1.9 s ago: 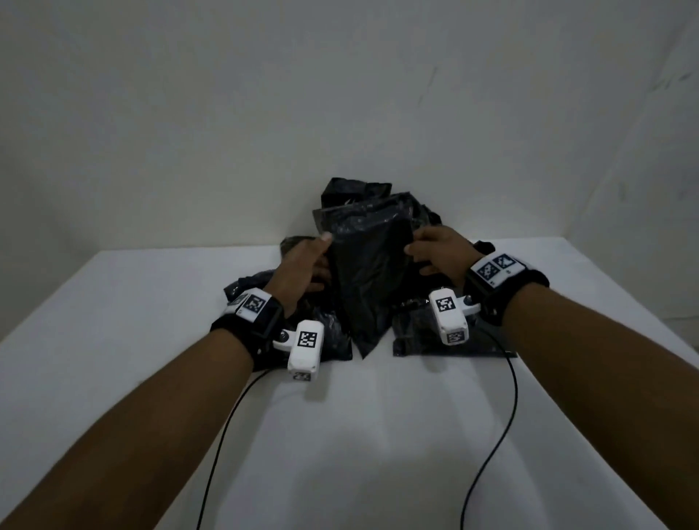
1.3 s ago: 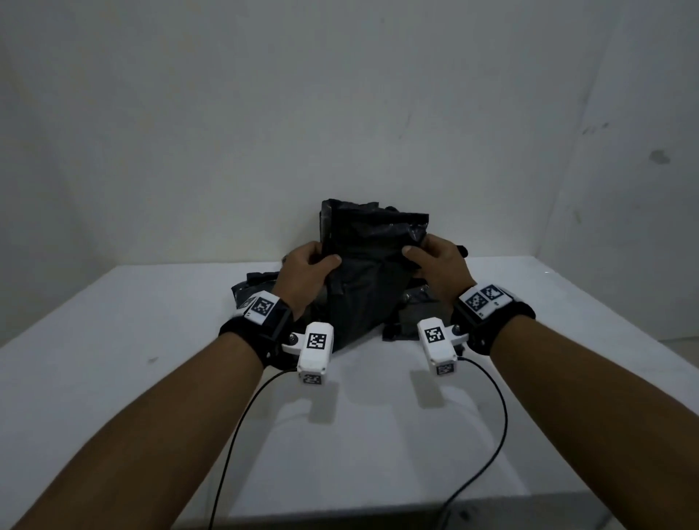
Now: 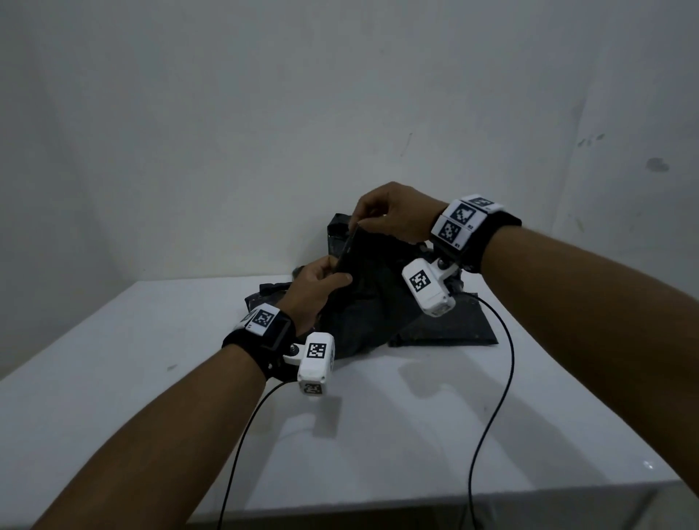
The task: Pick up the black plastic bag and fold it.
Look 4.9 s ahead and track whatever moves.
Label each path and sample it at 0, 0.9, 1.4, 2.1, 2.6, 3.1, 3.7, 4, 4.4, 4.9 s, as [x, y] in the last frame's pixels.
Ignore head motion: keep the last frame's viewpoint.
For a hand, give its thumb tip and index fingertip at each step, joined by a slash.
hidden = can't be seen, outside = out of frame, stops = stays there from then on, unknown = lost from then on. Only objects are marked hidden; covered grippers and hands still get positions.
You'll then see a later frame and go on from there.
black plastic bag: [371, 295] [355, 282] [351, 258] [378, 285] [381, 285] [391, 296] [388, 301] [389, 283] [376, 292] [370, 296]
left hand: [351, 279]/[349, 274] [328, 312]/[334, 304] [341, 290]/[340, 276] [375, 240]/[345, 244] [368, 227]/[347, 226] [377, 232]/[370, 235] [376, 212]/[372, 213] [348, 254]/[352, 259] [337, 259]/[344, 253] [324, 249]/[339, 253]
right hand: [362, 222]/[353, 226] [427, 170]/[414, 187] [401, 327]/[399, 309] [413, 323]/[421, 314] [413, 329]/[418, 318] [402, 307]/[404, 294] [392, 261]/[399, 267] [410, 243]/[417, 245] [433, 235]/[432, 233] [407, 277]/[403, 271]

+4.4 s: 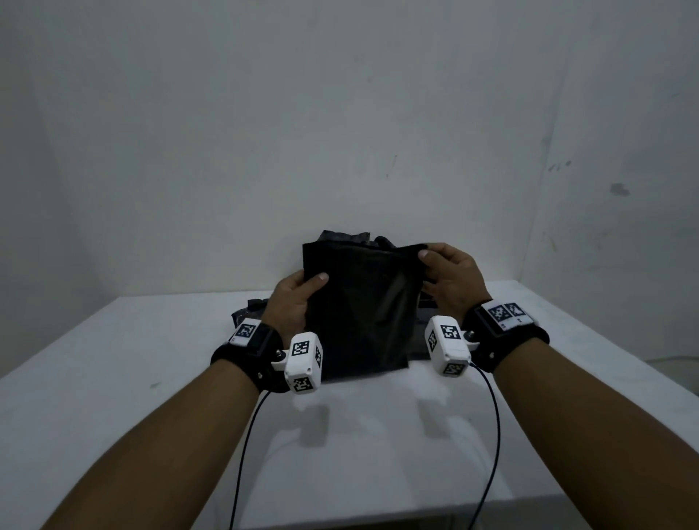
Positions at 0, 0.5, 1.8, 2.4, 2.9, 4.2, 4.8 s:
black plastic bag: [364, 309] [357, 313] [351, 347] [357, 345] [361, 340] [369, 346] [369, 342]
left hand: [325, 277]/[332, 271] [313, 267]/[328, 271] [311, 329]/[318, 324] [310, 317]/[330, 326] [326, 334]/[330, 335] [312, 325]/[332, 326] [314, 326]/[324, 334]
right hand: [417, 255]/[416, 252] [393, 294]/[389, 289] [402, 300]/[405, 321] [389, 321]/[387, 324] [390, 313]/[389, 319] [407, 286]/[406, 311] [406, 298]/[412, 315]

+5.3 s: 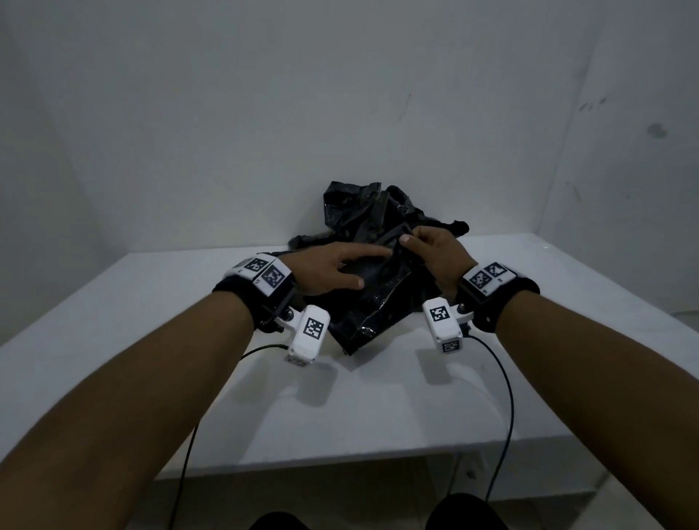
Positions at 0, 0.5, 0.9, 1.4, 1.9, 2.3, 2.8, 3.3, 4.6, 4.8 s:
black plastic bag: [377, 293] [378, 271] [381, 284] [383, 288] [387, 297] [394, 301] [439, 316] [512, 367] [524, 391] [522, 393]
strip of clear tape: hidden hidden hidden hidden hidden hidden hidden [672, 461] [690, 486] outside
left hand: [362, 284]/[389, 253] [351, 275]/[365, 241] [363, 296]/[372, 252] [367, 300]/[367, 246] [372, 309]/[366, 244] [381, 313]/[390, 254] [426, 330]/[430, 267] [493, 380]/[505, 308] [505, 402]/[523, 326] [501, 404]/[520, 331]
right hand: [399, 237]/[410, 251] [420, 246]/[403, 273] [393, 280]/[394, 266] [395, 308]/[398, 269] [408, 336]/[399, 282] [414, 338]/[403, 287] [527, 344]/[531, 327] [670, 483]/[666, 463] outside/[696, 481] outside

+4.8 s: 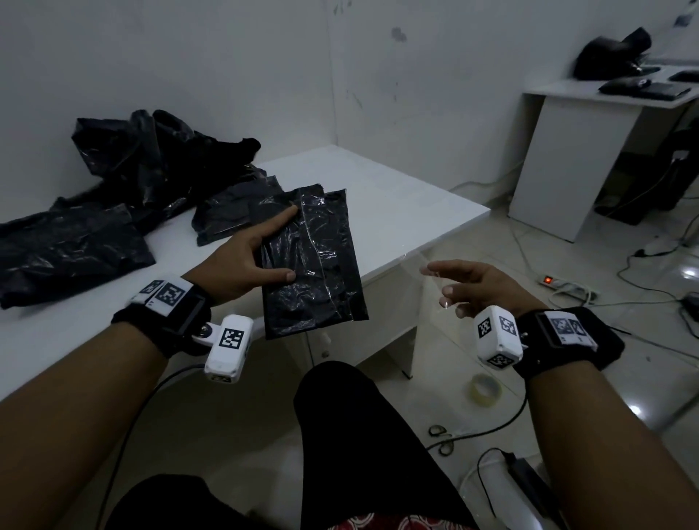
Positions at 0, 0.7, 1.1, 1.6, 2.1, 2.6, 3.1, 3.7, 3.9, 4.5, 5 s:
black plastic bag: [309, 262] [258, 264] [217, 265] [208, 267] [208, 266] [207, 263] [206, 258] [205, 249] [202, 246] [188, 245] [189, 243]
strip of clear tape: [429, 279] [336, 199] [231, 201] [198, 197] [203, 221] [204, 223] [204, 218] [209, 203] [201, 199] [188, 200] [189, 197]
left hand: [294, 277]/[295, 212] [245, 280]/[238, 208] [201, 283]/[190, 211] [195, 285]/[179, 213] [192, 282]/[170, 215] [192, 278]/[167, 210] [187, 274]/[159, 205] [197, 259]/[164, 191] [193, 256]/[154, 192] [190, 258]/[135, 193] [195, 256]/[133, 190]
right hand: [444, 293]/[429, 269] [336, 216]/[324, 168] [245, 217]/[225, 164] [207, 205]/[188, 156] [225, 246]/[208, 206] [222, 248]/[205, 203] [214, 238]/[224, 187] [237, 242]/[244, 219] [240, 235]/[240, 204] [243, 240]/[244, 214] [251, 243]/[265, 215]

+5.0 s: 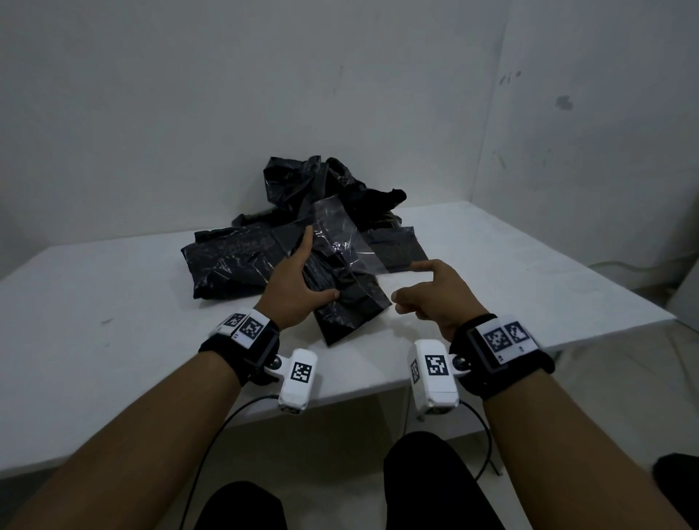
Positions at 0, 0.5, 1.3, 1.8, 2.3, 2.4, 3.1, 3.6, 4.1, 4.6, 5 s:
strip of clear tape: [349, 240] [352, 239] [333, 252] [329, 263] [331, 261] [334, 263] [332, 266] [331, 260] [328, 258] stops
left hand: [339, 292]/[307, 226] [338, 285]/[300, 225] [279, 244]/[275, 237] [273, 267]/[278, 257] [276, 253]/[282, 249] [280, 249]/[284, 248] [286, 249]/[303, 264] [278, 247]/[286, 263] [260, 250]/[257, 250] [272, 256]/[264, 246] [270, 256]/[272, 243]
right hand: [394, 294]/[409, 269] [393, 287]/[402, 275] [382, 263]/[375, 263] [374, 253]/[367, 265] [364, 248]/[366, 260] [368, 248]/[369, 259] [379, 246]/[369, 251] [383, 242]/[376, 262] [383, 239]/[376, 256] [381, 239]/[374, 255] [381, 238]/[371, 252]

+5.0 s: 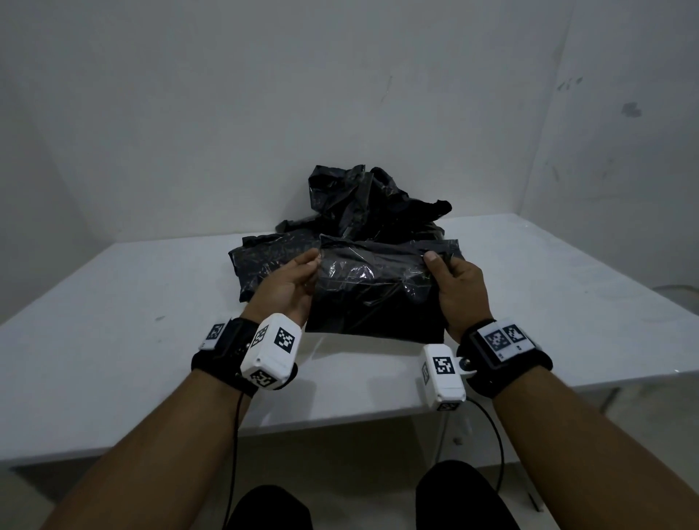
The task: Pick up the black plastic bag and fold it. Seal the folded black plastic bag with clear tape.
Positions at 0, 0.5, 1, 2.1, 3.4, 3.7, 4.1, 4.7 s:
black plastic bag: [377, 288] [376, 289] [378, 295] [356, 312] [178, 228] [159, 249] [155, 253] [152, 255]
strip of clear tape: [374, 267] [373, 268] [376, 273] [355, 290] hidden hidden hidden hidden
left hand: [317, 266]/[320, 254] [318, 267]/[319, 256] [333, 258]/[344, 270] [323, 279]/[326, 281] [164, 302]/[118, 280] [158, 310]/[117, 288] stops
right hand: [429, 254]/[418, 267] [426, 253]/[417, 265] [423, 251]/[418, 271] [391, 270]/[390, 285] [199, 206]/[211, 221] [171, 231]/[180, 235] [177, 240]/[183, 242] [179, 241]/[186, 232]

